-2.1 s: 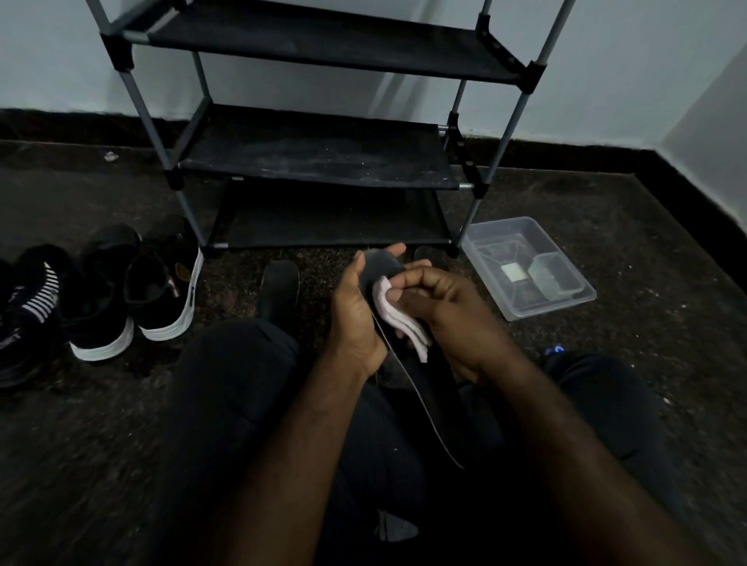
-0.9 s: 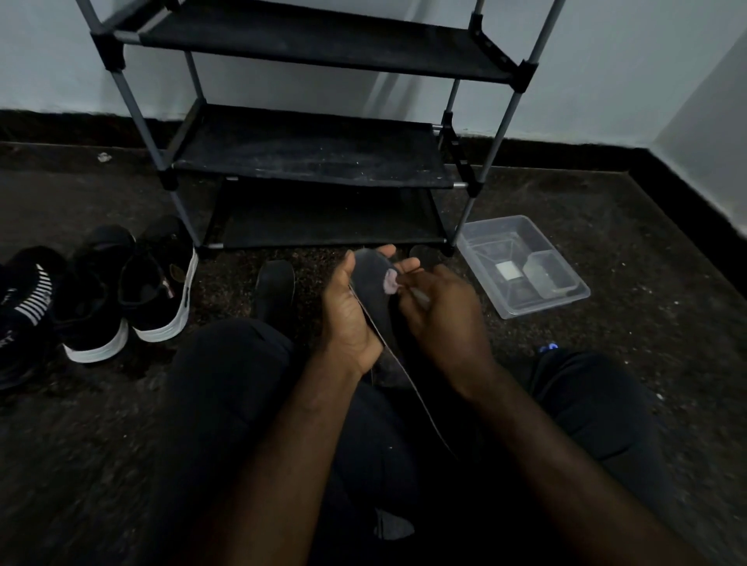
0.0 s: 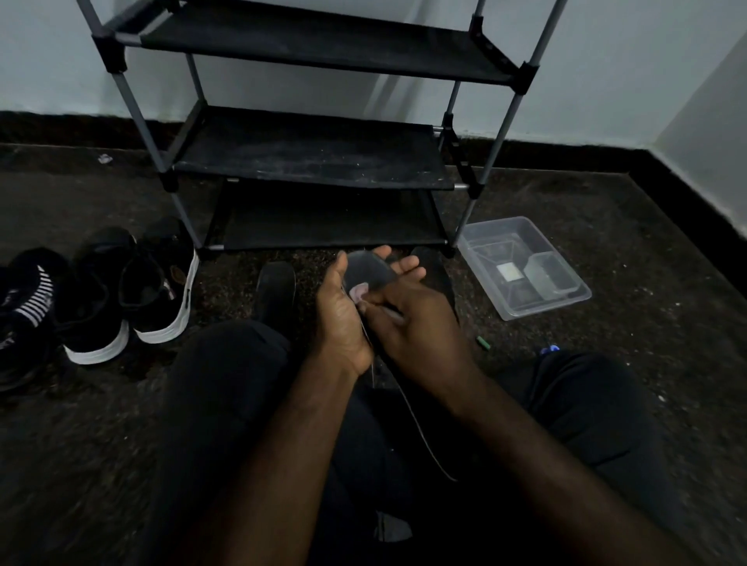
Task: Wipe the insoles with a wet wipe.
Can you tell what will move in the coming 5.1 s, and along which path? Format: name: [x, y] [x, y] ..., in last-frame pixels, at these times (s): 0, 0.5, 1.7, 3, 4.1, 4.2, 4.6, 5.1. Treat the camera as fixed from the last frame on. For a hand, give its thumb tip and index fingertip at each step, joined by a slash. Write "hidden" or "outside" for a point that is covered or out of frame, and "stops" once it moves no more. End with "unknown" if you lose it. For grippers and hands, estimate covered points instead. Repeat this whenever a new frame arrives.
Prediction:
black insole: [409, 377] [409, 363] [396, 373] [384, 352] [371, 309] [373, 313] [368, 302] [375, 306]
white wet wipe: [361, 293] [388, 262] [352, 291] [391, 319] [367, 298] [365, 280] [365, 312] [371, 310]
left hand: [349, 254]/[394, 256] [354, 251]/[389, 238] [316, 248]/[374, 240] [324, 240]/[377, 245] [346, 239]/[401, 251] [345, 242]/[401, 252] [317, 244]/[385, 248] [322, 252]/[396, 260]
right hand: [364, 301]/[360, 303] [388, 256]/[391, 268] [356, 299]/[349, 295] [393, 323]/[390, 328] [367, 303]/[365, 308] [369, 282]/[368, 286] [367, 315]/[364, 323] [375, 311]/[372, 321]

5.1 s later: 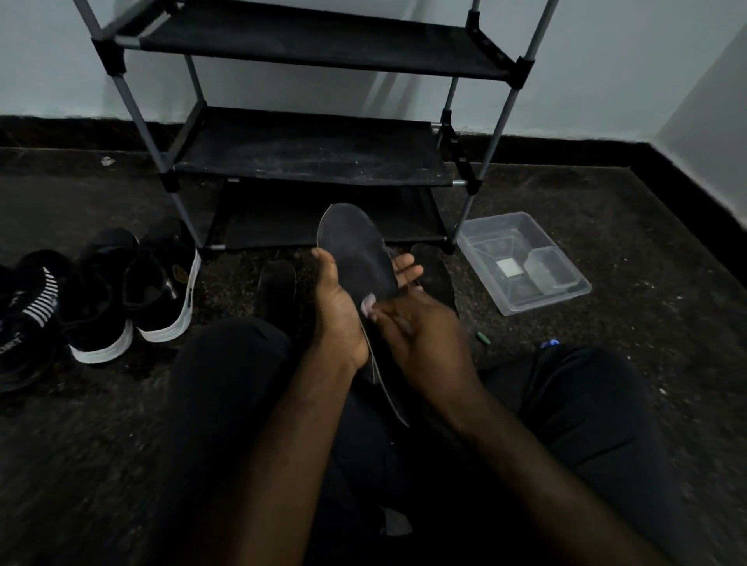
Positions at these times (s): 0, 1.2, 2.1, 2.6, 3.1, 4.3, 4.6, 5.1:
black insole: [373, 301] [376, 301] [354, 273] [354, 277] [348, 271] [344, 289] stops
white wet wipe: [369, 305] [389, 310] [405, 304] [395, 318] [419, 325] [415, 306] [422, 299] [422, 305]
left hand: [320, 249]/[393, 256] [319, 247]/[391, 251] [338, 243]/[374, 247] [313, 244]/[378, 249] [315, 237]/[353, 253] [421, 302]/[414, 310] [416, 298]/[420, 296] [414, 300]/[417, 300]
right hand: [372, 306]/[370, 316] [391, 316]/[394, 324] [413, 311]/[411, 315] [397, 324]/[395, 329] [419, 305]/[411, 308] [415, 299]/[414, 295] [431, 291]/[430, 287] [431, 301]/[433, 296]

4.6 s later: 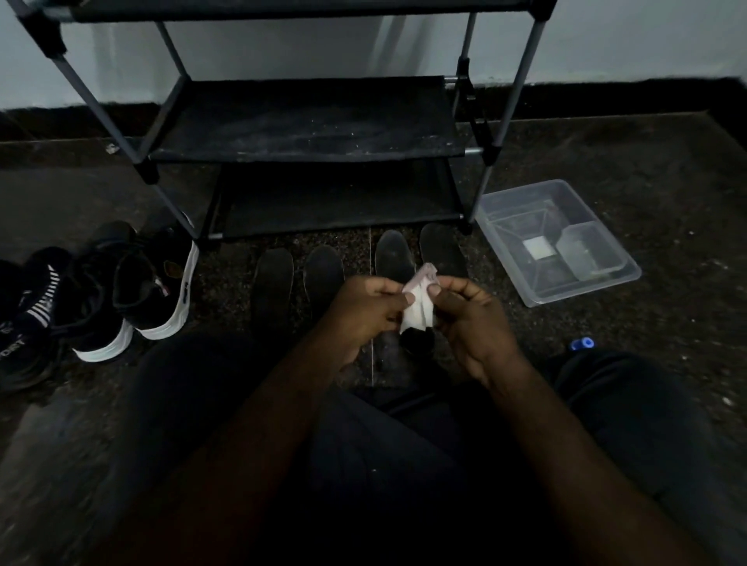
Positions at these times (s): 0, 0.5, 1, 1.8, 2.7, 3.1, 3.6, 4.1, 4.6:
white wet wipe: [418, 301] [420, 305] [415, 297] [434, 306] [429, 297] [424, 308] [440, 319] [433, 306] [418, 308]
left hand: [410, 300]/[414, 298] [409, 301]/[414, 300] [402, 283]/[402, 290] [420, 291]/[426, 298] [407, 278]/[420, 287] [424, 288]/[433, 281] [428, 295]/[426, 297] [414, 279]/[409, 284] [398, 266]/[391, 277]
right hand: [429, 290]/[427, 285] [431, 300]/[434, 294] [433, 292]/[426, 295] [446, 284]/[425, 282] [453, 281]/[434, 276] [448, 286]/[440, 291] [437, 290]/[431, 294] [459, 271]/[428, 283] [431, 295]/[435, 279]

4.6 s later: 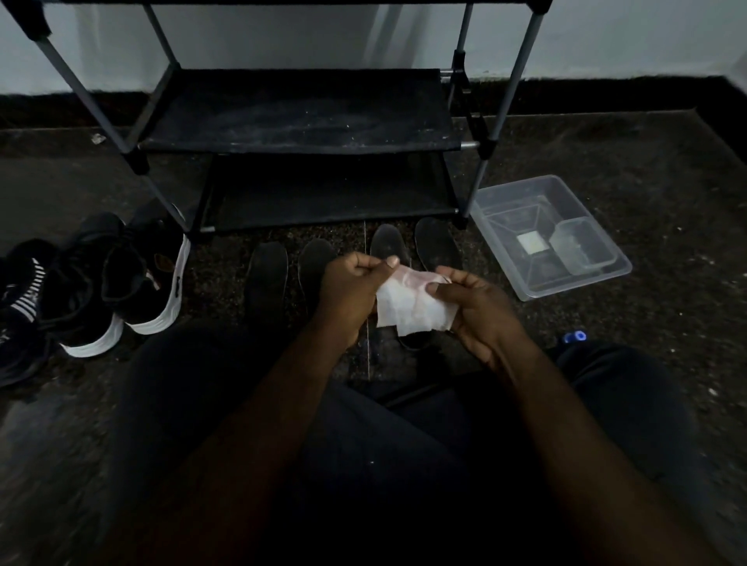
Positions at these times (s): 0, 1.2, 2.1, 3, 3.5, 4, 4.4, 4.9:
black insole: [390, 250] [390, 250] [390, 250] [354, 326] [348, 272] [218, 254] [189, 246] [216, 264]
white wet wipe: [414, 301] [415, 301] [415, 308] [440, 315] [447, 300] [404, 273] [377, 297] [389, 315]
left hand: [395, 259]/[388, 270] [403, 277]/[410, 282] [389, 293]/[385, 294] [365, 266]/[359, 293] [349, 238]/[386, 253] [310, 224]/[381, 231] [304, 220]/[371, 227] [311, 226]/[384, 237]
right hand: [427, 288]/[431, 272] [423, 285]/[412, 291] [409, 295]/[413, 305] [440, 300]/[441, 310] [440, 282]/[446, 290] [391, 276]/[386, 266] [366, 293]/[355, 287] [381, 303]/[369, 288]

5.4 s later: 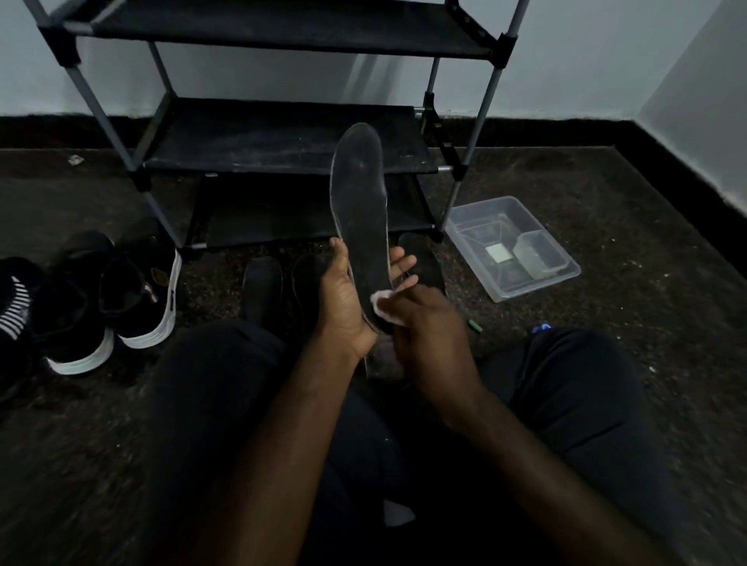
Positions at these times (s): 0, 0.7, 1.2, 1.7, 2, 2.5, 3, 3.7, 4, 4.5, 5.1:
black insole: [362, 226] [356, 229] [348, 231] [347, 234] [350, 222] [350, 237] [353, 229] [335, 237] stops
white wet wipe: [384, 306] [394, 316] [370, 325] [379, 323] [384, 302] [371, 313] [384, 294] [372, 300] [379, 296] [365, 301] [363, 310]
left hand: [337, 239]/[394, 244] [330, 235]/[390, 243] [322, 234]/[382, 240] [325, 234]/[379, 243] [330, 233]/[380, 240] [338, 239]/[378, 246] [345, 245]/[385, 244] [316, 232]/[388, 246] [318, 234]/[391, 244] [319, 234]/[388, 249] [307, 235]/[389, 254]
right hand: [402, 318]/[383, 302] [389, 312]/[383, 311] [363, 324]/[359, 317] [371, 314]/[366, 317] [375, 294]/[372, 296] [363, 312]/[355, 305] [382, 294]/[375, 287] [364, 295]/[363, 300] [370, 288]/[365, 286] [355, 298]/[348, 285] [349, 302]/[344, 288]

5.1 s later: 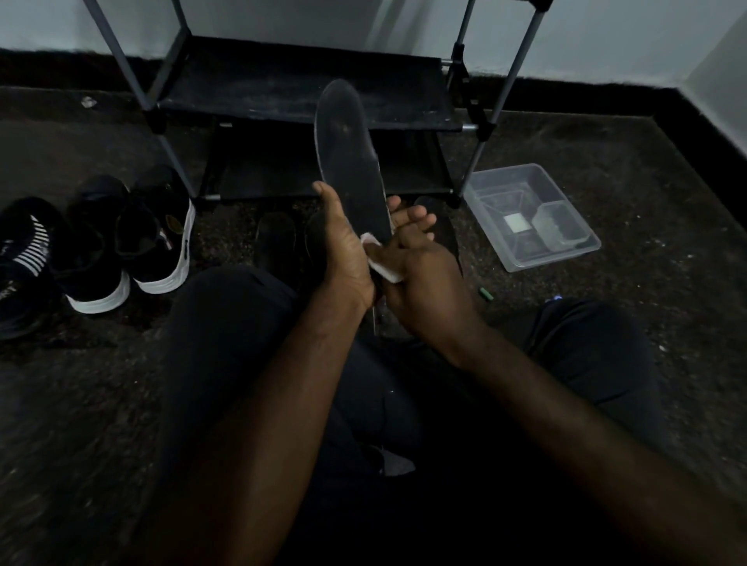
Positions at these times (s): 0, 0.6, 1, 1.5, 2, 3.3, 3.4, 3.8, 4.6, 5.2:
black insole: [356, 189] [370, 194] [373, 190] [361, 197] [358, 202] [371, 196] [369, 198] [376, 208] [369, 205] [370, 203]
white wet wipe: [378, 261] [415, 240] [445, 226] [404, 287] [415, 281] [384, 273] [407, 258] [399, 256] [378, 277] [384, 272]
left hand: [325, 182]/[408, 207] [352, 178]/[415, 201] [349, 189]/[417, 192] [330, 178]/[406, 192] [321, 179]/[400, 190] [343, 177]/[418, 202] [340, 178]/[414, 203] [352, 183]/[420, 210] [342, 184]/[414, 200] [348, 189]/[413, 207]
right hand: [364, 252]/[360, 239] [408, 233]/[399, 228] [438, 221]/[433, 215] [390, 272]/[387, 269] [405, 278]/[398, 266] [381, 260]/[375, 249] [397, 249]/[393, 239] [398, 255]/[395, 248] [394, 280]/[372, 251] [379, 267]/[369, 251]

